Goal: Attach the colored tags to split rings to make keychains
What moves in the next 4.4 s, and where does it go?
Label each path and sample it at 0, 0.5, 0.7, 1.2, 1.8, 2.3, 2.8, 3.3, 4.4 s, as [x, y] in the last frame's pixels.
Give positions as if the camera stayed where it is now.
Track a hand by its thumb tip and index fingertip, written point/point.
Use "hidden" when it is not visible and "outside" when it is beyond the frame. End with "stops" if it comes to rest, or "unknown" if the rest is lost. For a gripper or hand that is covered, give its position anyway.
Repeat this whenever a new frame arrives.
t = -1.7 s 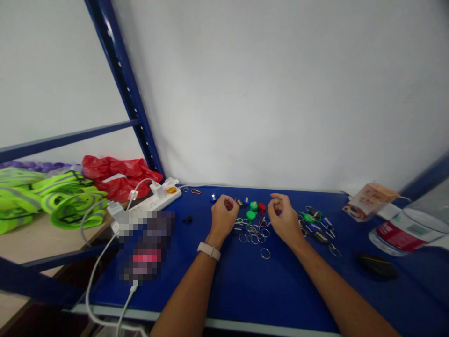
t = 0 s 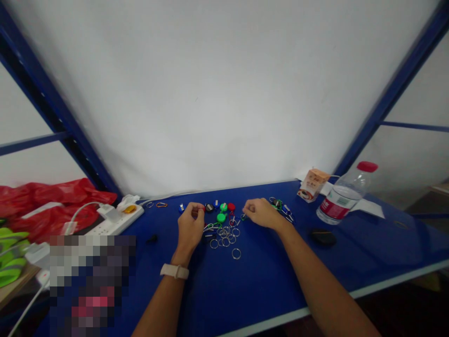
black key tag: hidden hidden hidden hidden hidden hidden hidden [244, 211] [216, 210]
left hand: [202, 208]/[204, 208] [203, 209]/[205, 209] [202, 210]/[204, 209] [203, 211]/[206, 210] [217, 215]/[218, 218] [210, 211]/[212, 213] [210, 210]/[212, 213] [219, 215]/[218, 211] [221, 215]/[220, 206]
right hand: [245, 210]/[246, 214] [236, 215]/[238, 218] [227, 220]/[231, 226] [228, 216]/[225, 218] [229, 225]/[226, 230] [231, 220]/[231, 225] [254, 216]/[265, 213] [240, 200]/[243, 204] [225, 213]/[223, 214]

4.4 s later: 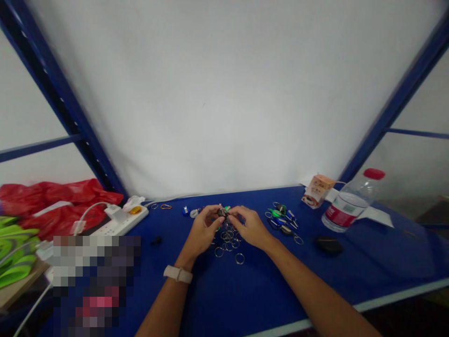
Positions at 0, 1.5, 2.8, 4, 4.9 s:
black key tag: [220, 213] [203, 204] [214, 209] stops
dark carabiner clip: [227, 215] [257, 215] stops
left hand: [226, 218]/[224, 209] [210, 207]/[205, 201] [222, 212]/[217, 206] [224, 215]/[219, 207] [221, 214]/[215, 208]
right hand: [230, 217]/[227, 217] [257, 211]/[260, 214] [224, 221]/[223, 222] [223, 224]/[224, 231] [222, 220]/[218, 233]

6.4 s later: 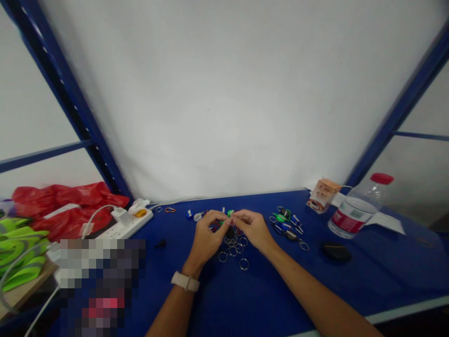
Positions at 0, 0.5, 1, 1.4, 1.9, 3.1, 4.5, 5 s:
black key tag: hidden hidden hidden hidden hidden hidden [245, 225] [245, 248]
silver split ring: [231, 220] [228, 220] [225, 223] hidden hidden hidden hidden [253, 256]
left hand: [231, 221]/[231, 222] [226, 218]/[228, 221] [222, 217]/[223, 220] [221, 219]/[224, 223] [226, 226]/[230, 228] [201, 216]/[203, 213] [205, 218]/[209, 215] [217, 227]/[226, 221]
right hand: [231, 219]/[231, 219] [229, 222]/[227, 218] [225, 225]/[226, 232] [230, 219]/[231, 231] [242, 208]/[244, 222] unknown

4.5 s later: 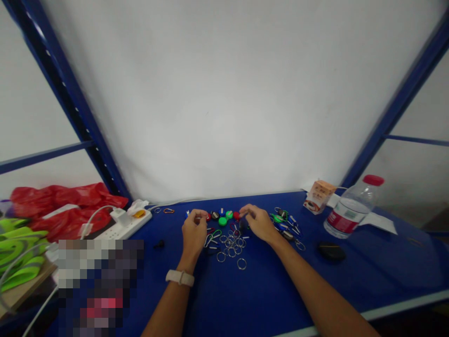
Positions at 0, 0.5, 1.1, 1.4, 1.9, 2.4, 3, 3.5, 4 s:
black key tag: [243, 226] [243, 248] [245, 215] stops
left hand: [204, 219]/[208, 216] [216, 227]/[224, 222] [221, 231]/[231, 220] [224, 234]/[234, 222] [217, 229]/[227, 217] [212, 223]/[220, 217] [197, 214]/[199, 212] [204, 214]/[209, 216] [205, 214]/[210, 216]
right hand: [249, 216]/[241, 212] [239, 241]/[239, 235] [243, 218]/[245, 215] [247, 211]/[247, 210] [250, 214]/[248, 219] [247, 214]/[246, 219] [246, 214]/[245, 219] [240, 219]/[240, 223] [248, 215]/[248, 220]

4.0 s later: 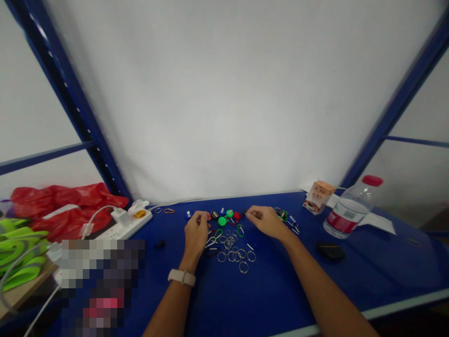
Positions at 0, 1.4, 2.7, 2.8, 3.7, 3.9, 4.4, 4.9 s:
green key tag: [284, 214] hidden [262, 202] [259, 203] [223, 215] [222, 215] [204, 208] [211, 212]
left hand: [205, 214]/[210, 216] [206, 213]/[210, 223] [210, 214]/[215, 224] [213, 214]/[217, 225] [227, 221]/[226, 211] [226, 220]/[224, 207] [205, 209]/[204, 200] [209, 209]/[210, 203]
right hand: [248, 215]/[248, 220] [277, 211]/[276, 213] [264, 196]/[264, 203] unknown

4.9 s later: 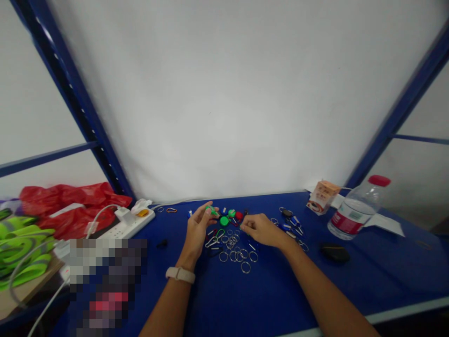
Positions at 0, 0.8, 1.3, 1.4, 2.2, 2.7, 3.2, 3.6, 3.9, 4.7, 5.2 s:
green key tag: [213, 212] [218, 213] [228, 220] [229, 220] [248, 215] stops
black key tag with ring: [287, 213] [287, 213] [287, 213] [287, 213] [287, 213] [285, 211] [255, 202] [228, 218] [233, 220] [233, 220] [248, 210]
left hand: [211, 209]/[212, 203] [220, 214]/[220, 205] [232, 224]/[231, 218] [232, 224]/[231, 219] [221, 213]/[219, 222] [219, 212]/[217, 224] [221, 213]/[221, 219] [232, 225]/[226, 216] [237, 230]/[232, 225] [232, 223]/[233, 228] [208, 215]/[208, 221]
right hand: [242, 227]/[244, 232] [244, 214]/[244, 218] [232, 225]/[232, 224] [233, 224]/[232, 225] [257, 208]/[257, 214] [284, 211]/[286, 211] [261, 198]/[255, 202] [235, 216]/[231, 213] [235, 213]/[232, 219] [236, 216]/[238, 227] [250, 203]/[247, 212]

